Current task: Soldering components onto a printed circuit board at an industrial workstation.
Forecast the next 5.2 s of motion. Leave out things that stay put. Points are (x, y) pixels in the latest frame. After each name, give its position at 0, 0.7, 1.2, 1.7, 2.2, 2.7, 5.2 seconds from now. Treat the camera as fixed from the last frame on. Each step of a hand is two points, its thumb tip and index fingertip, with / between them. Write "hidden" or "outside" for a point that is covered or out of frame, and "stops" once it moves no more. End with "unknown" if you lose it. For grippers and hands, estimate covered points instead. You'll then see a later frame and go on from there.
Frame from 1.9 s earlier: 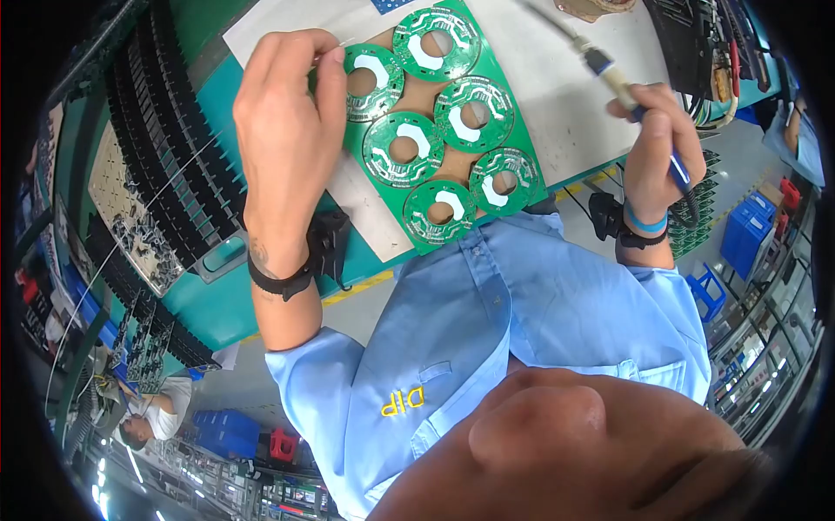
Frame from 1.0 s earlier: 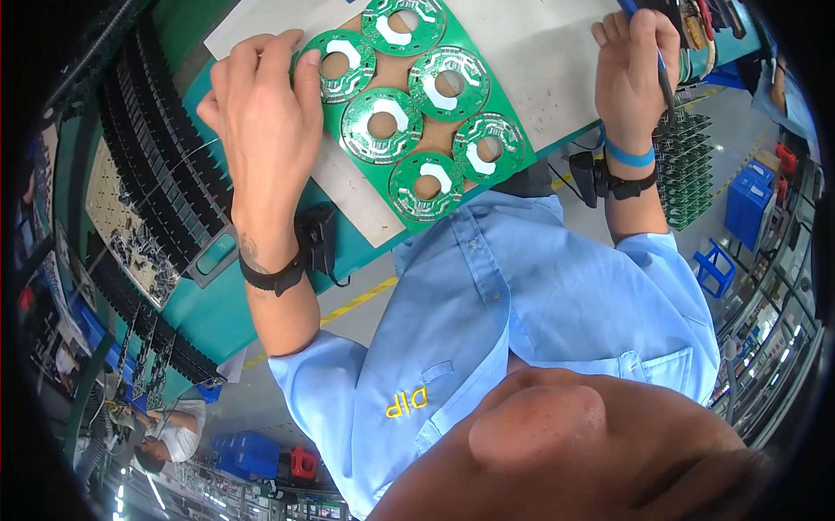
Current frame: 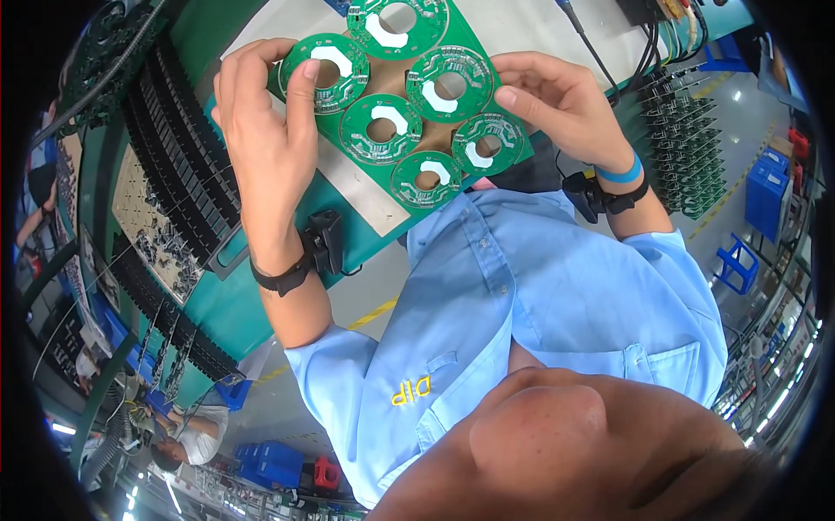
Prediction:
green six-ring circuit board panel: (410, 98) (417, 99) (421, 96) (404, 73) (205, 149) (113, 153) (103, 87)
left hand: (312, 63)/(293, 47) (316, 52)/(297, 42) (310, 44)/(297, 29) (315, 116)/(313, 86) (142, 207)/(140, 194) (82, 214)/(83, 197) (66, 127)/(87, 98)
right hand: (504, 92)/(479, 64) (502, 103)/(481, 72) (516, 104)/(494, 69) (512, 83)/(491, 46) (506, 57)/(487, 29) (524, 45)/(508, 20) (515, 61)/(505, 34)

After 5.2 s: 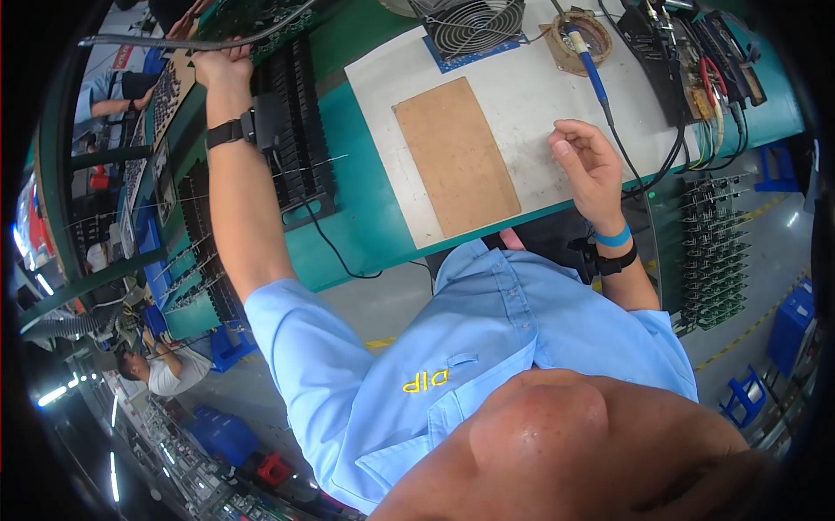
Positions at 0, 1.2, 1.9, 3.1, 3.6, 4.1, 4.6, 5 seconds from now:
green six-ring circuit board panel: (245, 29) (255, 4) hidden hidden hidden hidden hidden hidden
left hand: (203, 39)/(228, 29) (237, 8)/(236, 5) (230, 17)/(231, 7) (230, 15)/(231, 8) (230, 18)/(229, 8) (234, 16)/(234, 7) (237, 15)/(226, 9) (272, 53)/(269, 42)

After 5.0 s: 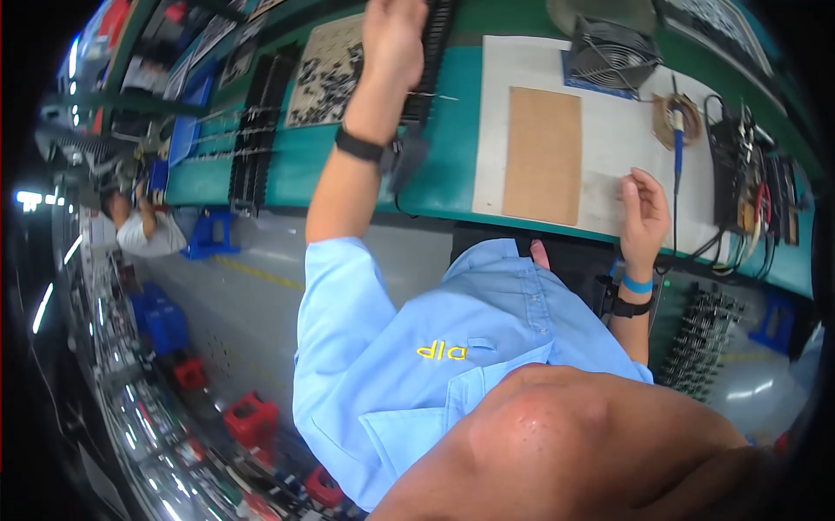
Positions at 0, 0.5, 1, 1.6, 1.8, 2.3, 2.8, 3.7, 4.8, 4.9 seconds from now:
green six-ring circuit board panel: (235, 152) (235, 152) (217, 170) (259, 245) (342, 197) (476, 151) (477, 160) (550, 184) (576, 188) (573, 187)
brown cardboard sheet: (543, 156) (543, 156) (534, 150) (541, 158) (538, 164) (533, 147) (492, 147) (559, 209) (547, 168) (547, 168)
left hand: outside (173, 174)/(180, 188) (181, 169)/(188, 173) (227, 257)/(235, 240) (293, 213)/(304, 194) (447, 168)/(447, 179) (458, 167)/(456, 179) (606, 142)/(570, 140) (516, 247)/(524, 209) (513, 253)/(518, 216)
right hand: (626, 186)/(629, 168) (627, 178)/(627, 160) (508, 200)/(526, 151) (523, 222)/(536, 171) (526, 226)/(535, 181) (525, 235)/(538, 183) (498, 249)/(487, 191) (525, 226)/(558, 176) (545, 276)/(543, 268) (552, 286)/(553, 280)

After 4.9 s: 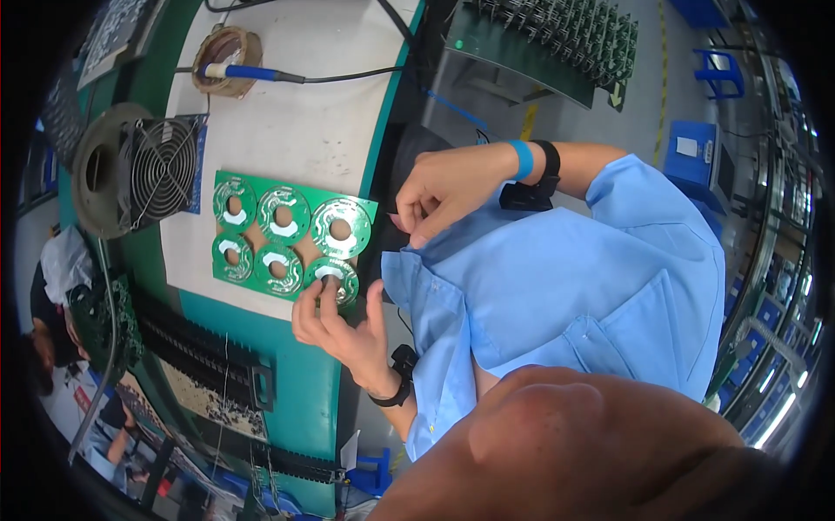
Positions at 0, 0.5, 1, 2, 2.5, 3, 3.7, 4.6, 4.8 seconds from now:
blue-handled soldering iron: (241, 72) (241, 72) (274, 63) (355, 51) (349, 112) (338, 131) (342, 179) (364, 196) (408, 215)
thin silver solder wire: (224, 388) (224, 388) (224, 388) (224, 388) (224, 388) (224, 388) (226, 358) (287, 378) (319, 290)
left hand: (374, 277)/(331, 277) (369, 276)/(327, 285) (367, 273)/(334, 277) (365, 277)/(332, 282) (358, 285)/(331, 290) (357, 294)/(311, 293) (235, 352)/(229, 349) (326, 306)/(322, 309) (316, 301)/(314, 305)
right hand: (415, 243)/(413, 232) (348, 231)/(331, 216) (271, 98)/(258, 110) (362, 54)/(342, 49) (368, 110)/(366, 91) (371, 135)/(334, 123) (345, 207)/(316, 188) (389, 217)/(357, 207) (410, 227)/(379, 225)

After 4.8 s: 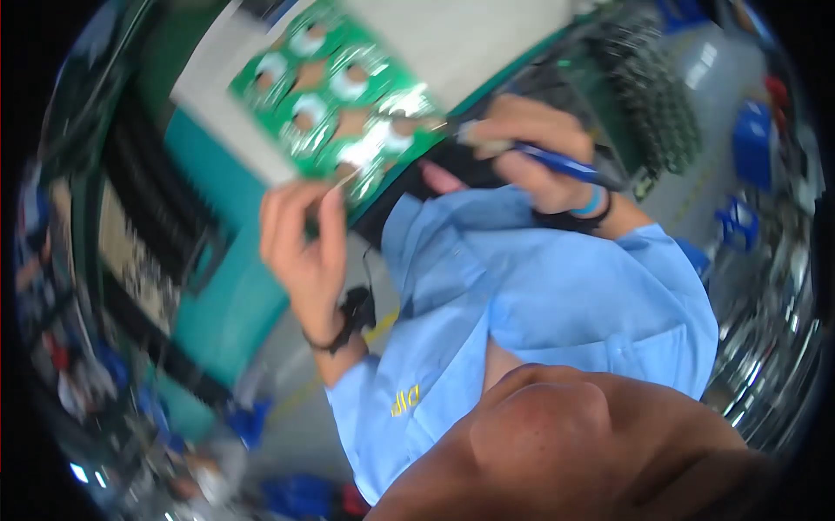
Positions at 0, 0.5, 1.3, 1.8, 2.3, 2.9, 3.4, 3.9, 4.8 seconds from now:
blue-handled soldering iron: (509, 146) (483, 127) (516, 143) (501, 198) (480, 191) (478, 194) (478, 200) (477, 202) (511, 173)
thin silver solder wire: (342, 182) (262, 229) (250, 237) (229, 247) (229, 240) (232, 241) (236, 240) (238, 242) (238, 247)
left hand: (326, 196)/(322, 198) (309, 182)/(303, 181) (328, 194)/(322, 191) (349, 202)/(343, 204) (356, 198)/(348, 202) (361, 198)/(353, 202) (361, 191)/(357, 191) (364, 190)/(360, 190) (356, 184)/(351, 182)
right hand: (496, 160)/(474, 139) (471, 150)/(445, 122) (515, 163)/(485, 132) (513, 210)/(490, 187) (487, 208)/(469, 177) (483, 213)/(466, 174) (471, 216)/(468, 183) (475, 222)/(469, 188) (512, 183)/(503, 157)

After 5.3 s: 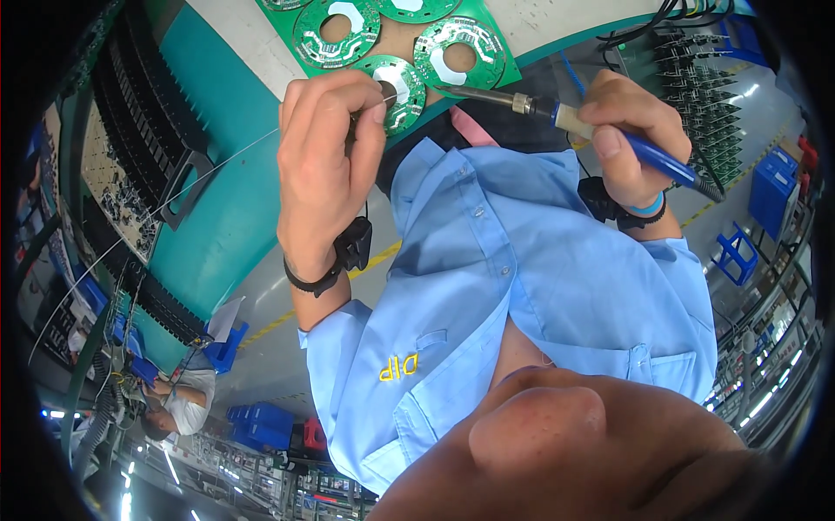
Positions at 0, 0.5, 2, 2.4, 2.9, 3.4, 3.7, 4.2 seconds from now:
blue-handled soldering iron: (577, 122) (548, 150) (565, 149) (549, 139) (626, 17) (594, 98) (558, 138) (549, 138)
thin silver solder wire: (224, 163) (220, 131) (225, 156) (225, 155) (225, 154) (230, 190) (237, 186) (237, 185)
left hand: (382, 108)/(381, 98) (386, 101)/(391, 89) (380, 102)/(373, 94) (375, 103)/(374, 94) (363, 95)/(350, 94) (384, 134)/(384, 126) (395, 128)/(398, 123) (393, 130)/(395, 125)
right hand: (590, 133)/(585, 109) (552, 172)/(548, 152) (570, 163)/(575, 142) (559, 149)/(559, 125) (616, 10)/outside (607, 103)/(616, 80) (566, 150)/(567, 127) (552, 150)/(556, 128)

